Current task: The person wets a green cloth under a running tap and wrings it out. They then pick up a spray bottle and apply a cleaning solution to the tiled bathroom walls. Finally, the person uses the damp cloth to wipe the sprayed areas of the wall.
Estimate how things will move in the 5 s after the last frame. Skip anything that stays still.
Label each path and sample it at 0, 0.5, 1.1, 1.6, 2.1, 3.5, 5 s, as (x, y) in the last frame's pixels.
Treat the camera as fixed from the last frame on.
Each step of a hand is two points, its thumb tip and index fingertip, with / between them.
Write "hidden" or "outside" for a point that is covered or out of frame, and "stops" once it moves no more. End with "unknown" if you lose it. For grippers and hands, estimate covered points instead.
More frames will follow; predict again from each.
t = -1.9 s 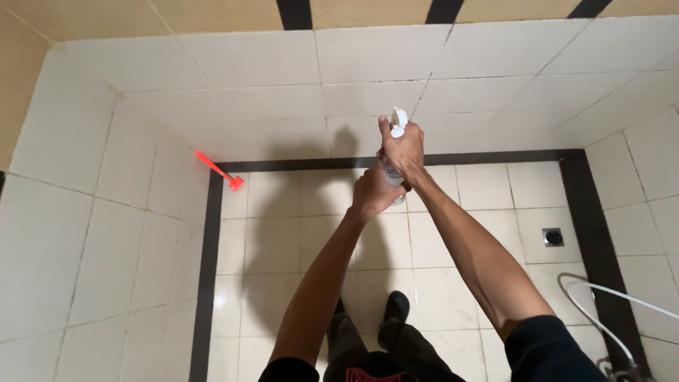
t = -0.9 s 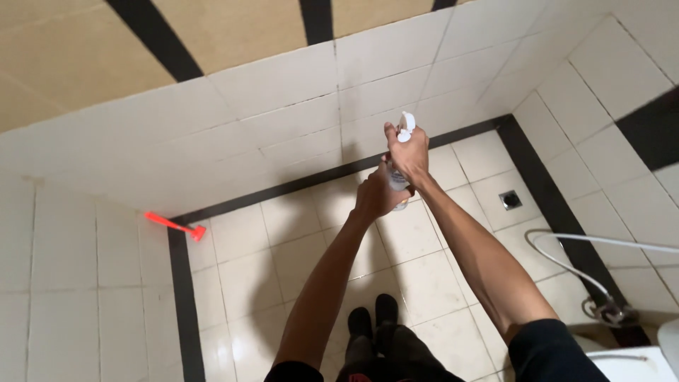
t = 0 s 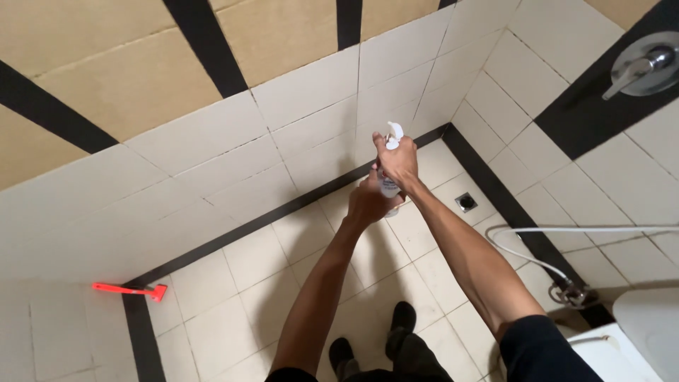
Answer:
clear spray bottle with white trigger: (390, 179) (447, 143) (472, 119) (467, 90) (496, 96) (419, 182) (288, 282)
left hand: (403, 199)/(379, 164) (460, 167)/(434, 129) (484, 140)/(459, 105) (477, 110)/(460, 86) (504, 116)/(483, 97) (439, 193)/(413, 188) (314, 285)/(283, 285)
right hand: (375, 134)/(378, 152) (438, 100)/(442, 106) (468, 77)/(469, 96) (465, 48)/(469, 58) (498, 52)/(498, 70) (396, 156)/(399, 158) (245, 274)/(255, 268)

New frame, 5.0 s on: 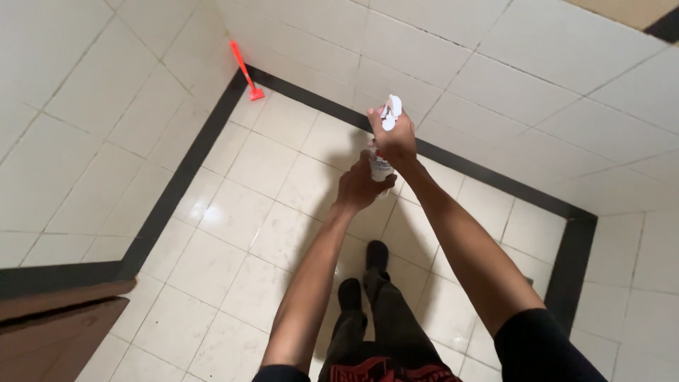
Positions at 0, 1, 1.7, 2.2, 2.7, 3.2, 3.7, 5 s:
clear spray bottle with white trigger: (383, 155) (320, 78) (251, 30) (217, 30) outside outside outside outside
left hand: (396, 180)/(372, 156) (337, 97)/(314, 84) (268, 49)/(243, 30) (237, 53)/(220, 41) (227, 18)/outside (260, 16)/(248, 2) (298, 31)/(287, 3) outside
right hand: (370, 111)/(377, 117) (295, 35)/(307, 49) outside/(236, 5) outside outside outside outside outside

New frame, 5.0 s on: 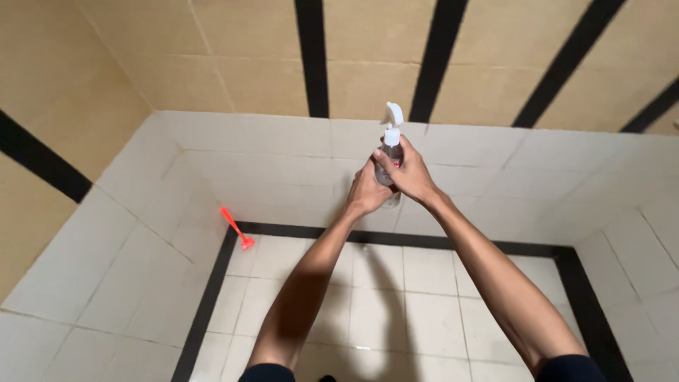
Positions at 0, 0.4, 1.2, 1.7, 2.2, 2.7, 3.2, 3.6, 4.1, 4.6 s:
clear spray bottle with white trigger: (389, 162) (323, 154) (263, 135) (300, 128) (300, 142) (283, 92) (326, 118) (400, 136) (426, 145) (424, 197)
left hand: (403, 186)/(387, 153) (333, 172)/(321, 145) (260, 129)/(265, 125) (310, 91)/(293, 72) (309, 100)/(297, 90) (292, 33)/(270, 2) (341, 70)/(326, 46) (430, 94)/(419, 64) (457, 107)/(443, 93) (444, 168)/(430, 150)
right hand: (376, 153)/(383, 142) (309, 144)/(312, 135) (256, 165)/(261, 116) (292, 154)/(301, 110) (283, 162)/(308, 109) (269, 115)/(293, 55) (308, 139)/(335, 89) (378, 152)/(413, 111) (405, 160)/(439, 125) (409, 208)/(427, 184)

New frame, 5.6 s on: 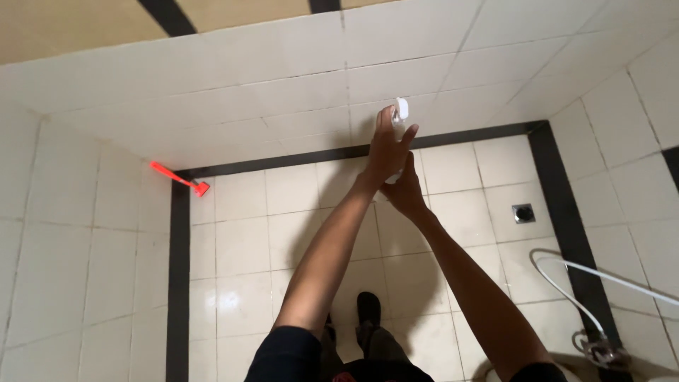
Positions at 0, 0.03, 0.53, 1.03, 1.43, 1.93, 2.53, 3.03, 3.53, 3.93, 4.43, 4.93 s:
clear spray bottle with white trigger: (396, 152) (400, 152) (457, 169) (405, 153) (311, 184) outside outside outside outside outside outside outside
left hand: (416, 126)/(395, 105) (421, 126)/(401, 105) (487, 140)/(467, 126) (426, 119)/(404, 99) (319, 137)/(286, 118) outside outside outside outside outside outside outside
right hand: (371, 180)/(397, 145) (375, 180)/(401, 147) (426, 187)/(460, 160) (385, 181)/(400, 142) (307, 200)/(308, 162) outside outside outside outside outside outside outside

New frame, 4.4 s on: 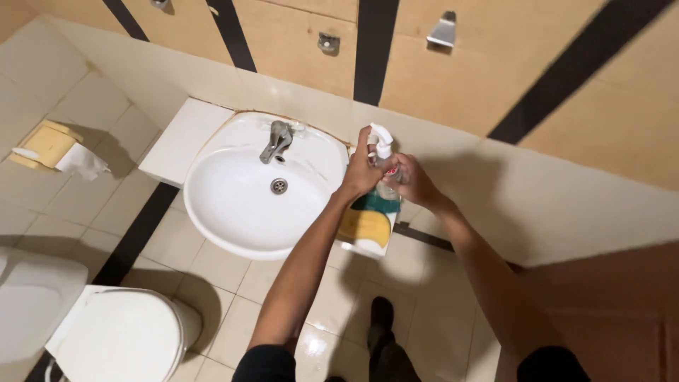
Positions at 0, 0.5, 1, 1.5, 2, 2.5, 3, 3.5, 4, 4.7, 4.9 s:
clear spray bottle with white trigger: (386, 171) (379, 143) (378, 147) stops
left hand: (395, 160)/(376, 126) (384, 139)/(374, 114) (385, 144)/(368, 121) (385, 151)/(380, 137) (386, 154)/(378, 139) (385, 155)/(377, 140) (382, 160)/(375, 143) (381, 160)/(375, 144) (382, 161)/(375, 142) (389, 159)/(376, 142) (376, 169)/(357, 149)
right hand: (385, 180)/(387, 161) (381, 147)/(377, 133) (379, 153)/(380, 141) (381, 155)/(381, 142) (379, 159)/(386, 149) (377, 157)/(384, 140) (378, 163)/(383, 146) (378, 162)/(385, 151) (378, 160)/(384, 148) (379, 165)/(389, 149) (379, 174)/(392, 159)

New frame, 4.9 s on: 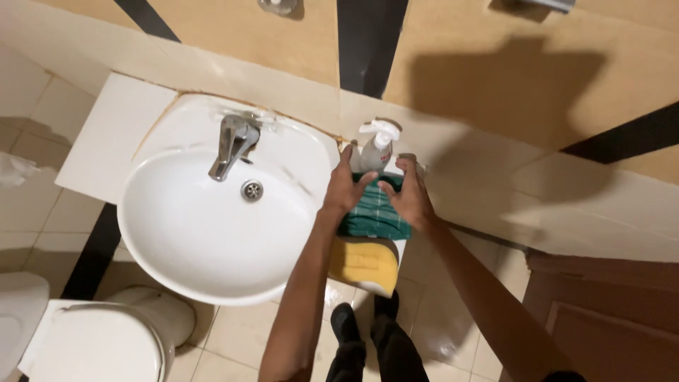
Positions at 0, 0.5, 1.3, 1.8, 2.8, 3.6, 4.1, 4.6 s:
left hand: (376, 176)/(349, 146) (365, 241)/(362, 175) (366, 218)/(365, 173) (369, 222)/(364, 174) (380, 222)/(364, 177) (384, 222)/(369, 179) (378, 228)/(365, 184) (374, 231)/(363, 186)
right hand: (380, 183)/(398, 161) (389, 244)/(388, 185) (386, 223)/(388, 178) (387, 222)/(391, 179) (388, 222)/(392, 179) (393, 214)/(397, 178) (389, 217)/(395, 181) (388, 218)/(392, 184)

